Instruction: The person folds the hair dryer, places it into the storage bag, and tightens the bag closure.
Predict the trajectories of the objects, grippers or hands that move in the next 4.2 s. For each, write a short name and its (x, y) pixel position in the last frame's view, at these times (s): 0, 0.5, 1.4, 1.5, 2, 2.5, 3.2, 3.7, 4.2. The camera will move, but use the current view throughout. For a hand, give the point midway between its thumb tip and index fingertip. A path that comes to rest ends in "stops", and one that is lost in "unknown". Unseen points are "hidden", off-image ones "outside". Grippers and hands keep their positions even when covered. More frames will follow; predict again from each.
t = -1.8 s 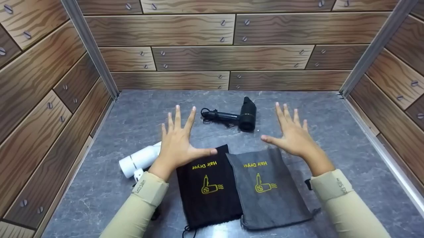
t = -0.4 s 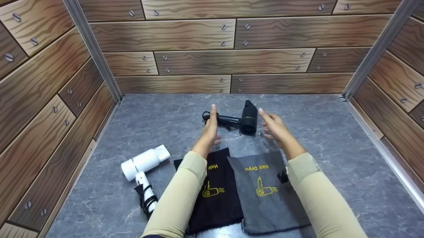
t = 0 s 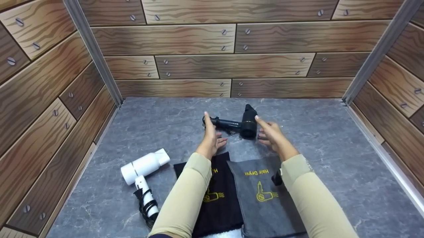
black hair dryer: (241, 124) (241, 124) (242, 125) (241, 124) (241, 122) (243, 120) (243, 120) (244, 121) (249, 130)
left hand: (217, 124) (219, 130) (220, 127) (221, 127) (226, 124) (224, 122) (221, 119) (224, 120) (233, 127)
right hand: (266, 123) (261, 124) (255, 128) (255, 128) (256, 124) (260, 120) (260, 119) (261, 120) (263, 128)

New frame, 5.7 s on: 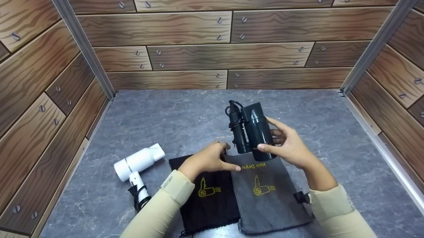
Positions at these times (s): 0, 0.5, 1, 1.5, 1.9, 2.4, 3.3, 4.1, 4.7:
black hair dryer: (252, 132) (252, 131) (252, 131) (257, 130) (265, 130) (271, 131) (280, 129) (282, 141) (287, 146)
gray drawstring bag: (266, 192) (267, 191) (261, 178) (258, 168) (260, 168) (260, 167) (262, 163) (254, 156) (253, 155)
black drawstring bag: (207, 192) (207, 191) (203, 177) (199, 167) stops
left hand: (241, 162) (241, 178) (237, 166) (234, 157) (258, 180) (259, 196) (257, 150) (251, 136) (248, 136)
right hand: (265, 135) (265, 134) (266, 134) (271, 133) (279, 136) (287, 137) (296, 137) (302, 149) (304, 156)

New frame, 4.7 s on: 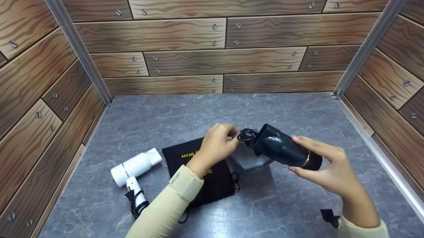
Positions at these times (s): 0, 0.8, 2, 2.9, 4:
black hair dryer: (282, 148) (276, 154) (264, 154) (261, 157) (261, 160)
gray drawstring bag: (248, 158) (243, 153) (241, 137) (229, 138) (230, 150)
left hand: (244, 139) (247, 140) (249, 141) (258, 148) (255, 141)
right hand: (298, 158) (290, 162) (278, 161) (269, 158) (261, 160)

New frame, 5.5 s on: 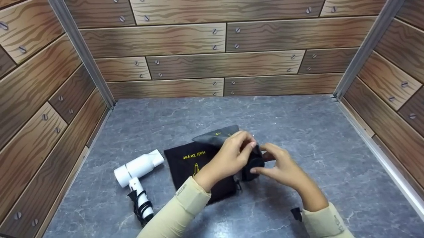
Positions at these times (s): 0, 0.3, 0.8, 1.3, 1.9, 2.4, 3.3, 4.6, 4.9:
gray drawstring bag: (229, 141) (227, 142) (225, 143) (226, 149) (226, 152) (227, 151) (228, 146) (232, 138) (233, 137)
left hand: (260, 147) (260, 151) (257, 155) (236, 176) (222, 184) (221, 175) (205, 163) (176, 150) (174, 151)
right hand: (256, 164) (257, 163) (258, 158) (263, 167) (264, 168) (266, 172) (285, 154) (321, 143) (325, 145)

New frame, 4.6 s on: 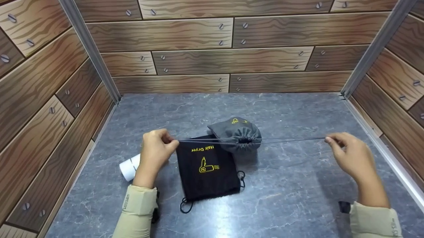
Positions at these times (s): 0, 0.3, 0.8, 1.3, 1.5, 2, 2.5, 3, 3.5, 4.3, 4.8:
gray drawstring bag: (238, 134) (239, 133) (241, 133) (247, 136) (246, 141) (243, 146) stops
left hand: (181, 145) (179, 147) (180, 149) (203, 157) (211, 159) (223, 157) (199, 153) (179, 158) (160, 169) (148, 185) (153, 194)
right hand: (328, 141) (331, 144) (334, 145) (350, 141) (352, 142) (343, 138) (323, 132) (289, 135) (262, 131) (225, 127) (196, 133)

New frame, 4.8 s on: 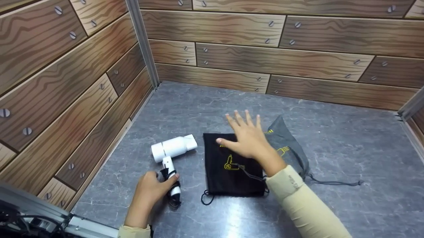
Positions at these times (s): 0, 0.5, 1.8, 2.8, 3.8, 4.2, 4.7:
white hair dryer: (171, 155) (168, 155) (168, 153) (174, 142) (220, 134) (237, 138) (254, 141)
left hand: (177, 180) (180, 181) (181, 178) (180, 169) (208, 158) (219, 157) (229, 155)
right hand: (227, 129) (209, 135) (188, 147) (197, 135) (239, 138) (250, 142) (265, 152)

